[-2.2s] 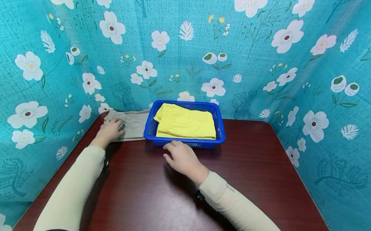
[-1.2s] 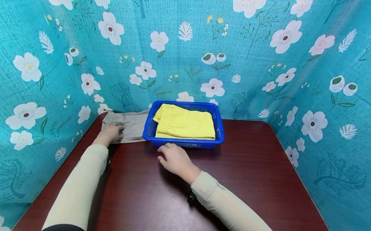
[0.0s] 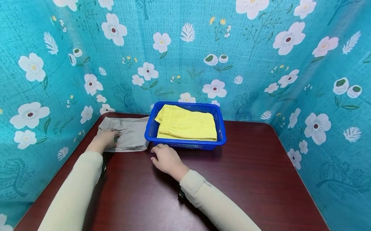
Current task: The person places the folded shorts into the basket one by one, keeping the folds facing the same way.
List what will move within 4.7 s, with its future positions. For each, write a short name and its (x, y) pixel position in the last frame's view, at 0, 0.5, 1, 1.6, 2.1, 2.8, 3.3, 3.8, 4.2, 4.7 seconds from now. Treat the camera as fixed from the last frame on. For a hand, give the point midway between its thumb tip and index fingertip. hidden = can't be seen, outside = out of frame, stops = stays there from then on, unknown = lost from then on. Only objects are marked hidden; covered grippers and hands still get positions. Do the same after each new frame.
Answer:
folded gray shorts: (125, 134) (123, 138) (121, 142) (121, 146) (121, 149) (120, 155) (120, 158) (121, 161) (122, 163) (124, 165)
left hand: (122, 140) (119, 145) (118, 149) (117, 154) (116, 157) (113, 164) (113, 167) (113, 171) (114, 173) (116, 174)
right hand: (155, 155) (151, 154) (146, 154) (141, 158) (141, 163) (139, 169) (139, 173) (140, 175) (142, 177) (145, 179)

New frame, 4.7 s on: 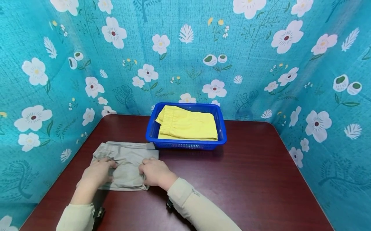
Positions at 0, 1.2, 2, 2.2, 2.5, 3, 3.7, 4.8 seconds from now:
folded gray shorts: (125, 166) (134, 168) (141, 170) (143, 170) (145, 171) (148, 171) (155, 170) (166, 172)
left hand: (118, 174) (128, 177) (136, 178) (138, 178) (141, 179) (145, 179) (151, 179) (162, 181)
right hand: (146, 179) (157, 182) (165, 183) (168, 183) (170, 183) (174, 183) (180, 184) (192, 185)

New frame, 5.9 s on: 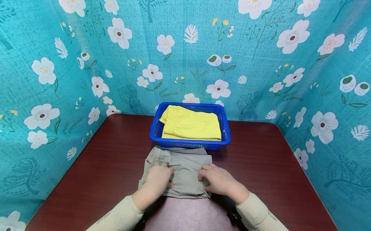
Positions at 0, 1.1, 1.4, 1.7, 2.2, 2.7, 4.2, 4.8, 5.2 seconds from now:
folded gray shorts: (179, 172) (187, 173) stops
left hand: (176, 180) (185, 180) (182, 177) (178, 169) (174, 168) (173, 166) (171, 156) (172, 160) (174, 159)
right hand: (206, 186) (216, 186) (216, 186) (216, 181) (212, 175) (211, 170) (222, 171) (220, 169) (217, 168)

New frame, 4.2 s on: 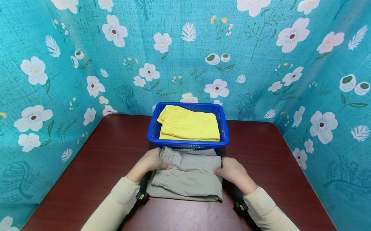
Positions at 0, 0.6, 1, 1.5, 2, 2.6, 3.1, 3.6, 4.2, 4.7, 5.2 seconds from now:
folded gray shorts: (186, 174) (186, 174) (187, 174) (187, 175) (189, 175) (192, 174) (194, 173) (194, 171) (194, 169) (193, 164) (191, 155)
left hand: (169, 157) (170, 161) (172, 160) (173, 162) (174, 160) (174, 158) (174, 157) (173, 155) (171, 153) (169, 148) (166, 140)
right hand: (221, 172) (219, 170) (216, 169) (216, 171) (220, 170) (223, 167) (226, 165) (227, 163) (227, 162) (226, 157) (223, 148)

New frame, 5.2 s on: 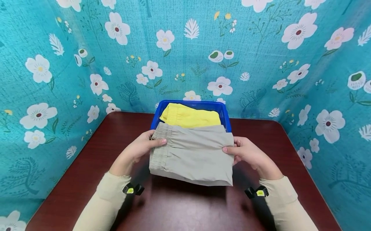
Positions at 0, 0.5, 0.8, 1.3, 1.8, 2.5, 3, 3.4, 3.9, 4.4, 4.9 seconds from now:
folded gray shorts: (193, 154) (192, 146) (192, 140) (193, 133) (193, 125) (193, 117) (192, 114) (192, 113) (192, 114) (191, 116) (191, 118)
left hand: (168, 138) (168, 131) (169, 124) (171, 117) (171, 108) (171, 101) (172, 98) (173, 99) (170, 100) (170, 103) (174, 107)
right hand: (226, 147) (225, 137) (225, 132) (227, 127) (226, 120) (224, 111) (223, 108) (221, 107) (221, 109) (221, 111) (222, 113)

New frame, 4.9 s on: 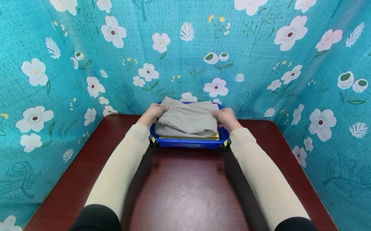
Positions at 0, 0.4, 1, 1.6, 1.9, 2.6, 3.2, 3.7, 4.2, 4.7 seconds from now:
left hand: (170, 108) (171, 110) (170, 111) (170, 111) (170, 111) (169, 111) (163, 112) (162, 115) (163, 117) (164, 120)
right hand: (218, 114) (218, 116) (219, 117) (218, 119) (218, 118) (218, 115) (217, 115) (215, 116) (216, 118) (217, 122)

